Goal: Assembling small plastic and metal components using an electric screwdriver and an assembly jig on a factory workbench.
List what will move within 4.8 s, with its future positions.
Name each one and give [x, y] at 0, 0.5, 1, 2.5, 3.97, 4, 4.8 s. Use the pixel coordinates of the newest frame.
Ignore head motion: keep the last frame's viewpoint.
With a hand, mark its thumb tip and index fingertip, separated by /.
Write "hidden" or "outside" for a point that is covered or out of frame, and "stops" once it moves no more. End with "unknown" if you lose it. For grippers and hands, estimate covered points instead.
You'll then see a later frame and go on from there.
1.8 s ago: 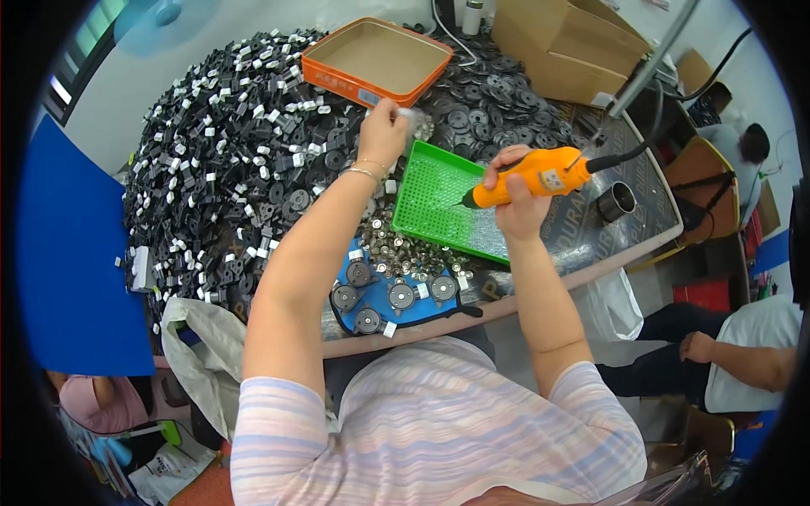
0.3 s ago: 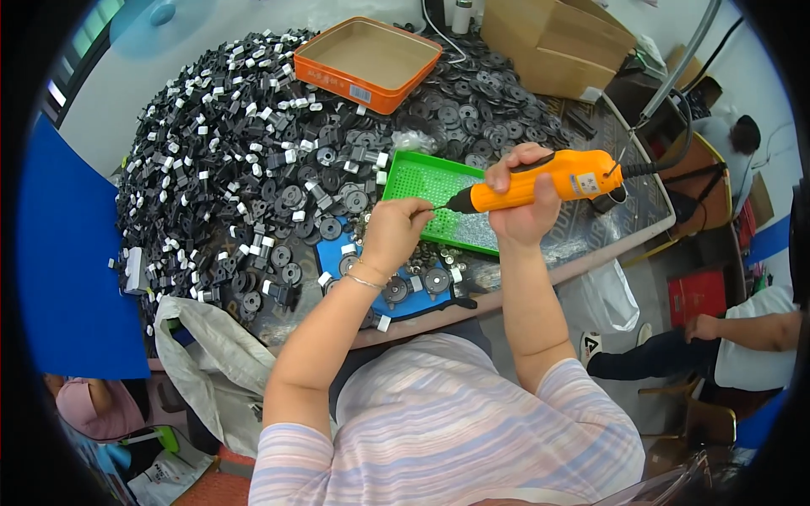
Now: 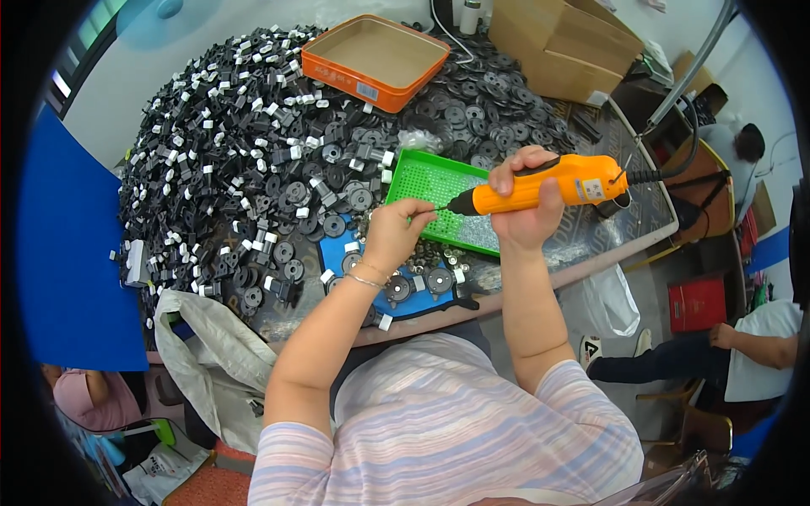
orange electric screwdriver: [547, 186] [546, 189] [549, 193] [493, 215] [395, 279] [401, 275] [489, 170]
left hand: [433, 215]/[430, 209] [434, 217]/[432, 210] [434, 217]/[433, 210] [404, 280]/[399, 247] [375, 325]/[375, 297] [375, 327]/[374, 298] [391, 319]/[359, 297]
right hand: [552, 184]/[529, 162] [558, 188]/[531, 164] [564, 195]/[535, 169] [470, 228]/[453, 208] [378, 325]/[363, 303] [387, 318]/[368, 296] [456, 167]/[466, 156]

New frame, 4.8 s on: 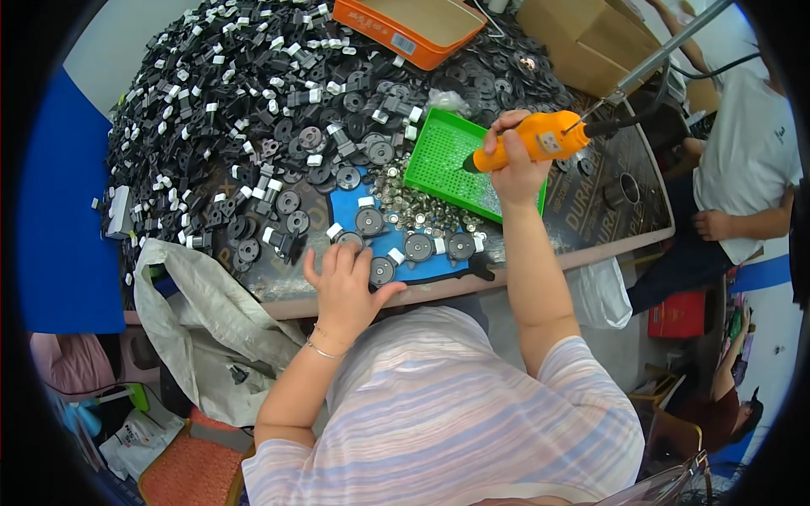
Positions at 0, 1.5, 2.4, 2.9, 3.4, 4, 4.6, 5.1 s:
orange electric screwdriver: [532, 140] [430, 254] [573, 142] [520, 126] [518, 121] [406, 150] [392, 146] [523, 115]
left hand: [400, 285]/[368, 258] [391, 284]/[376, 259] [326, 400]/[314, 386] [321, 382]/[312, 383] [374, 246]/[360, 209] [382, 242]/[378, 206] [384, 243]/[378, 211] [396, 242]/[377, 208]
right hand: [499, 132]/[510, 123] [386, 307]/[376, 275] [562, 138]/[555, 125] [491, 125]/[493, 113] [487, 122]/[486, 112] [364, 180]/[362, 164] [369, 194]/[353, 176] [492, 110]/[497, 100]

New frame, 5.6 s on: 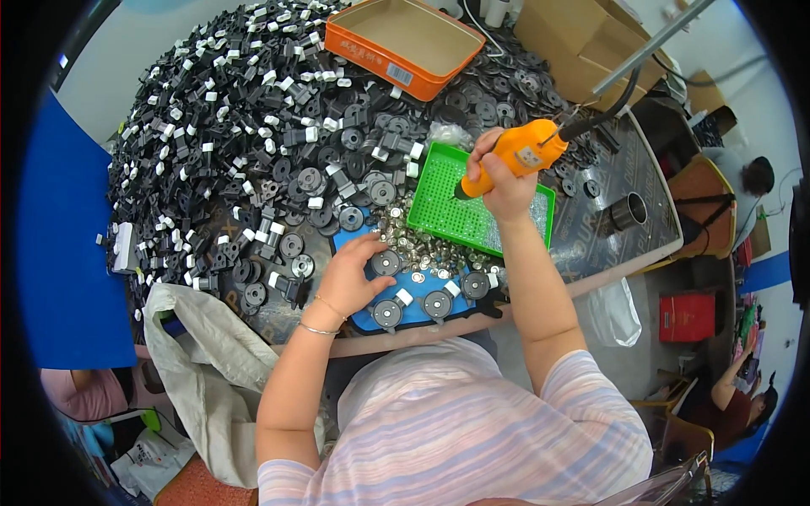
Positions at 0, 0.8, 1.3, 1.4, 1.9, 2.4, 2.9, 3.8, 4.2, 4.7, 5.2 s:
orange electric screwdriver: [514, 156] [428, 225] [447, 218] [454, 214] [472, 228] [467, 232] [424, 225] [539, 167] [525, 168] [451, 234] [374, 236]
left hand: [389, 282]/[383, 245] [393, 283]/[391, 247] [394, 286]/[389, 246] [389, 277]/[384, 251] [384, 275]/[380, 269] [396, 278]/[389, 262] [392, 281]/[394, 247] [374, 296]/[352, 254] [364, 310]/[343, 272] [370, 303]/[353, 270] [372, 304]/[361, 272]
right hand: [483, 158]/[484, 147] [383, 268]/[377, 242] [400, 258]/[392, 232] [419, 245]/[403, 221] [446, 257]/[421, 230] [438, 259]/[420, 231] [380, 258]/[379, 239] [511, 162]/[512, 151] [490, 165]/[501, 155] [421, 266]/[404, 239] [333, 279]/[332, 255]

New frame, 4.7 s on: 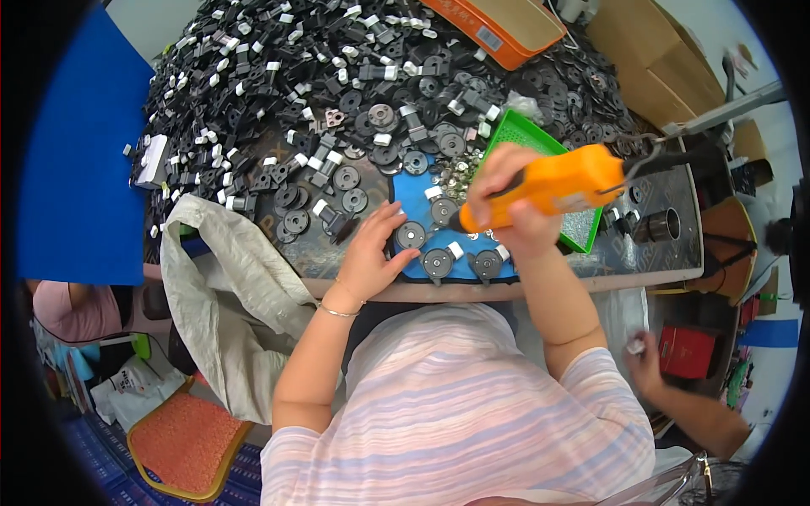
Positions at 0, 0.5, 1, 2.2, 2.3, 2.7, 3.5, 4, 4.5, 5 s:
orange electric screwdriver: [547, 187] [468, 174] [453, 180] [604, 157] [603, 155] [599, 157] [478, 201] [491, 182] [633, 254] [632, 259]
black disc assembly with white tip: [443, 210] [443, 210] [443, 210] [443, 210] [443, 210] [443, 210] [443, 210] [443, 210] [443, 210] [408, 200]
black disc assembly with white tip: [410, 235] [413, 236] [410, 240] [410, 232] [410, 231] [409, 232] [411, 235] [413, 229] [406, 225] [398, 220]
black disc assembly with white tip: [437, 262] [437, 262] [437, 262] [437, 262] [437, 262] [437, 262] [437, 262] [437, 262] [437, 262] [409, 241]
left hand: [414, 253]/[404, 217] [416, 254]/[412, 220] [415, 254]/[410, 225] [414, 253]/[402, 229] [414, 252]/[402, 224] [413, 253]/[406, 216] [419, 248]/[413, 217] [418, 246]/[412, 213] [450, 282]/[467, 211] [412, 247]/[417, 216]
right hand: [515, 210]/[495, 184] [414, 209]/[411, 187] [402, 223]/[402, 204] [579, 147]/[582, 138] [577, 144]/[586, 135] [572, 146]/[579, 138] [421, 239]/[415, 216] [463, 231]/[437, 197] [642, 287]/[610, 259] [632, 280]/[614, 251]

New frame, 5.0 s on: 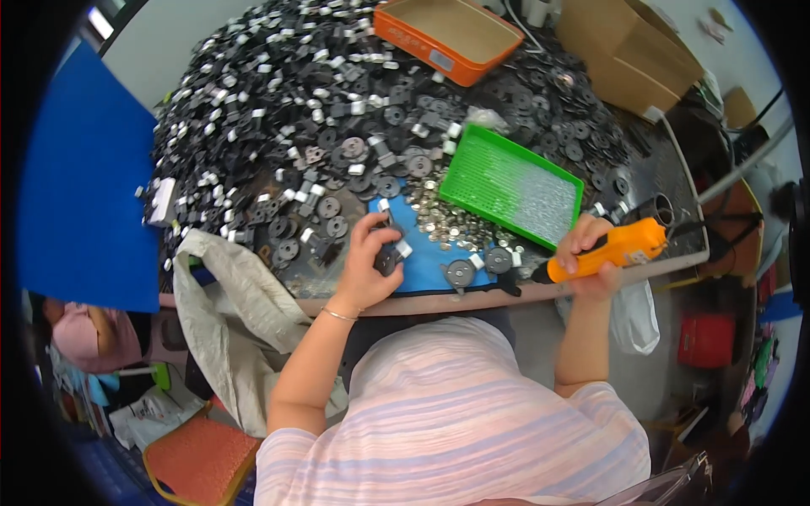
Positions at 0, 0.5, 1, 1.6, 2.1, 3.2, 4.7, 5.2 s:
orange electric screwdriver: [607, 250] [600, 239] [612, 248] [621, 252] [620, 206] stops
black disc assembly with white tip: [386, 221] [243, 339] hidden hidden hidden hidden hidden hidden
black disc assembly with white tip: [380, 240] [244, 361] hidden hidden hidden hidden hidden hidden
black disc assembly with white tip: [389, 258] [254, 359] hidden hidden hidden hidden hidden hidden
black disc assembly with white tip: [461, 272] [461, 272] [461, 272] [374, 311] [313, 336] hidden hidden hidden
black disc assembly with white tip: [499, 261] [499, 261] [499, 261] [509, 260] [311, 300] hidden hidden hidden
black bracket with white tip: hidden hidden hidden hidden hidden [497, 317] [401, 261] [402, 261]
black bracket with white tip: hidden hidden hidden hidden hidden [513, 279] [440, 252] [440, 252]
left hand: [396, 265]/[397, 236] [242, 380]/[227, 347] [379, 312]/[373, 292] [490, 282]/[506, 252] [279, 304]/[309, 290] [361, 354]/[366, 334] [402, 275]/[387, 245] [407, 276]/[391, 248]
right hand: [606, 271]/[586, 245] [606, 248]/[586, 227] [612, 264]/[592, 236] [590, 265]/[586, 238] [624, 214]/[640, 203] [534, 270]/[495, 278] [443, 219]/[434, 215] [442, 218]/[438, 215]

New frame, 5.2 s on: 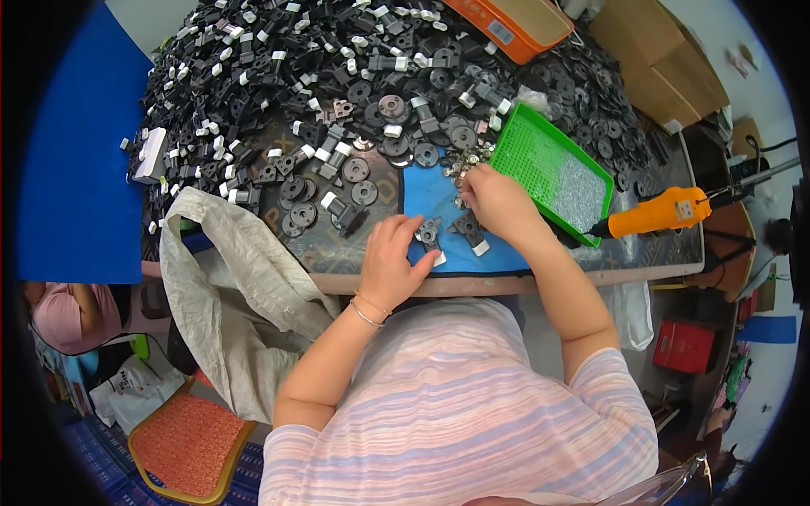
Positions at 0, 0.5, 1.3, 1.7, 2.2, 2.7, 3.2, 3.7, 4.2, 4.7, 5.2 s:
black bracket with white tip: [343, 213] [343, 213] [343, 213] [343, 213] [343, 213] [343, 213] [343, 213] [343, 213] [343, 213] [349, 221] [393, 199]
small round metal cap: hidden hidden hidden hidden [456, 202] [455, 200] [432, 235] [422, 238] stops
left hand: [431, 253]/[419, 221] [432, 254]/[421, 222] [428, 255]/[418, 223] [428, 255]/[417, 224] [427, 253]/[416, 225] [426, 253]/[416, 226] [428, 254]/[417, 226] [427, 254]/[418, 227] [429, 253]/[415, 225] [351, 230]/[345, 203] [391, 194]/[381, 173]
right hand: [473, 194]/[468, 190] [465, 200]/[462, 196] [470, 231]/[473, 220] [485, 200]/[482, 197] [474, 203]/[472, 199] [465, 196]/[463, 195] [439, 244]/[438, 238] [433, 239]/[439, 230] [489, 196]/[496, 188] [481, 241]/[482, 224] [484, 259]/[492, 243]

